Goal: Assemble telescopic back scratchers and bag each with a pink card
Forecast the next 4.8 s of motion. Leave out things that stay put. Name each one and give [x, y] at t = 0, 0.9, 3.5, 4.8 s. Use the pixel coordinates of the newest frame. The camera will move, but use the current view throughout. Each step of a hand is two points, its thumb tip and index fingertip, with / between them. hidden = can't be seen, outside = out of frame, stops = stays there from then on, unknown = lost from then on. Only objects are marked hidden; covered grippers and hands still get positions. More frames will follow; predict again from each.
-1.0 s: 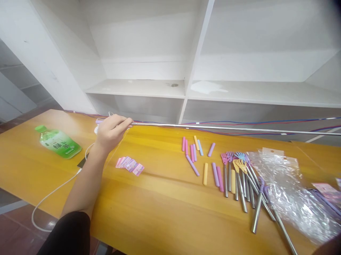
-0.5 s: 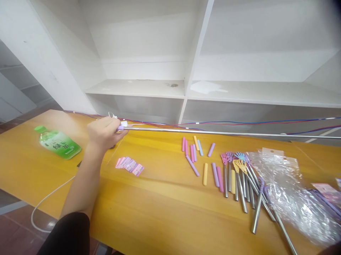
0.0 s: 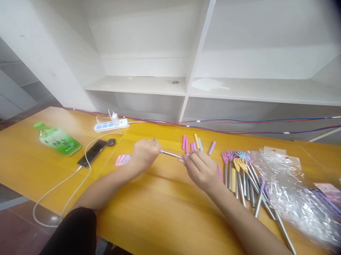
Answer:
purple telescopic back scratcher: [177, 156] [179, 156] [188, 161] [177, 164]
clear plastic bag: hidden hidden [285, 153] [130, 123]
left hand: [153, 141]/[151, 150] [162, 157]/[157, 161] [185, 172]/[188, 177] [161, 137]/[164, 133]

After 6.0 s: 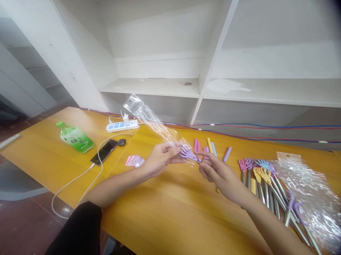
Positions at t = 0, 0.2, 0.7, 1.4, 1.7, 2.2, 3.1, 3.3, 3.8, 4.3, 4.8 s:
purple telescopic back scratcher: [201, 162] [200, 163] [186, 147] [176, 146] [175, 147] [175, 146] [177, 144] [178, 146] stops
clear plastic bag: [158, 127] [161, 131] [152, 123] [156, 130] [163, 135] [173, 146] [175, 144] [177, 143] stops
left hand: [181, 148]/[185, 150] [188, 157]/[191, 154] [172, 136]/[171, 137] [180, 148]/[177, 143] [188, 159]/[184, 152] [198, 180]/[197, 171] [192, 163]/[191, 156] [193, 169]/[192, 165] [192, 164]/[194, 169] [197, 180]/[198, 173] [196, 174]/[195, 172]
right hand: [202, 161]/[195, 154] [199, 163]/[195, 151] [202, 165]/[201, 160] [195, 171]/[200, 171] [195, 173]/[197, 173] [194, 172]/[199, 174] [199, 176]/[196, 177] [195, 175]/[193, 174] [194, 171]/[195, 173] [194, 171]/[196, 173] [203, 161]/[203, 163]

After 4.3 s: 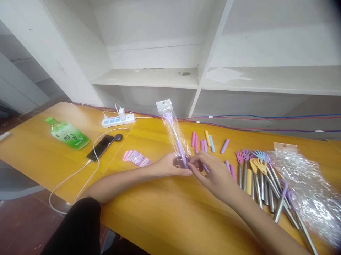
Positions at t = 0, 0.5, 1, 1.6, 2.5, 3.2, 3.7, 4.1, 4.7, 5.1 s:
purple telescopic back scratcher: [177, 140] [176, 140] [176, 140] [178, 140] [184, 142] [182, 161] [181, 173] [180, 175] [179, 177] [177, 180]
clear plastic bag: [176, 137] [175, 138] [174, 135] [177, 135] [183, 137] [182, 156] [182, 168] [181, 170] [180, 174] [178, 177]
pink label card: [145, 163] [145, 163] [145, 163] [145, 163] [145, 163] [145, 163] [147, 164] [152, 163] [155, 163] [162, 160]
left hand: [195, 174]/[195, 167] [193, 168]/[192, 166] [193, 170]/[191, 166] [190, 172]/[186, 169] [186, 171]/[188, 167] [160, 145]/[160, 143] [146, 169]/[148, 164] [150, 165]/[154, 162] [152, 166]/[158, 160] [163, 166]/[165, 161]
right hand: [192, 164]/[193, 167] [200, 154]/[200, 157] [186, 164]/[196, 173] [186, 164]/[192, 174] [194, 166]/[196, 176] unknown

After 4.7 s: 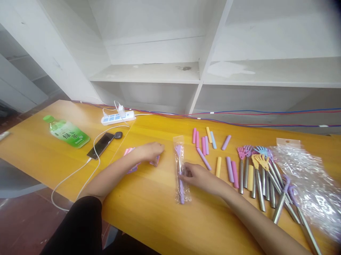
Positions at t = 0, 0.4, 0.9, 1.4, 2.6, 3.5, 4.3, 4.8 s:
purple telescopic back scratcher: [180, 174] [178, 177] [179, 177] [175, 185] [171, 194] [181, 196] [182, 202] [183, 207]
clear plastic bag: [181, 171] [179, 173] [180, 175] [175, 183] [172, 191] [181, 193] [183, 198] [185, 203]
pink label card: [156, 160] [163, 157] [185, 158] hidden hidden hidden hidden hidden
left hand: [153, 164]/[158, 157] [164, 163]/[166, 158] [181, 166]/[183, 147] [174, 153]/[178, 150] [174, 157]/[174, 155] [188, 161]/[189, 152] [188, 165]/[200, 151] [190, 167]/[202, 155]
right hand: [179, 176]/[186, 176] [180, 167]/[186, 169] [182, 160]/[183, 153] [184, 178]/[185, 182] [190, 170]/[190, 173] [189, 158]/[190, 155] [202, 151]/[201, 151] [203, 149]/[201, 142]

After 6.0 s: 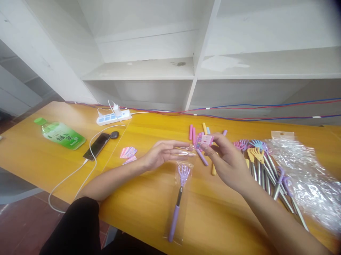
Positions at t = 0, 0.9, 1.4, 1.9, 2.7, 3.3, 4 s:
pink label card: [205, 140] [188, 148] [188, 148] [188, 150] [186, 153] stops
left hand: [175, 147]/[191, 146] [172, 142]/[188, 144] [170, 143]/[188, 143] [172, 143]/[190, 144] [170, 143]/[187, 141] [176, 150]/[192, 145] [187, 155]/[191, 159]
right hand: [203, 145]/[201, 142] [196, 149]/[191, 145] [199, 150]/[189, 141] [198, 152]/[187, 144] [197, 155]/[189, 147] [196, 152]/[195, 139] [194, 155]/[186, 152]

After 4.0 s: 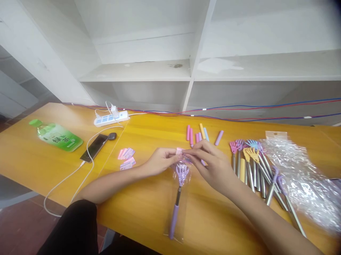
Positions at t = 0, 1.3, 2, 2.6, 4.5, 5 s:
clear plastic bag: [178, 197] [177, 193] [174, 198] [185, 194] hidden hidden
left hand: [184, 155]/[188, 159] [183, 156]/[189, 156] [185, 160]/[177, 163] [183, 153]/[184, 157] [181, 168]/[182, 175] [180, 164]/[181, 171]
right hand: [191, 156]/[184, 153] [195, 152]/[198, 160] [187, 156]/[191, 164] [188, 152]/[193, 159] [320, 170]/[317, 174] unknown

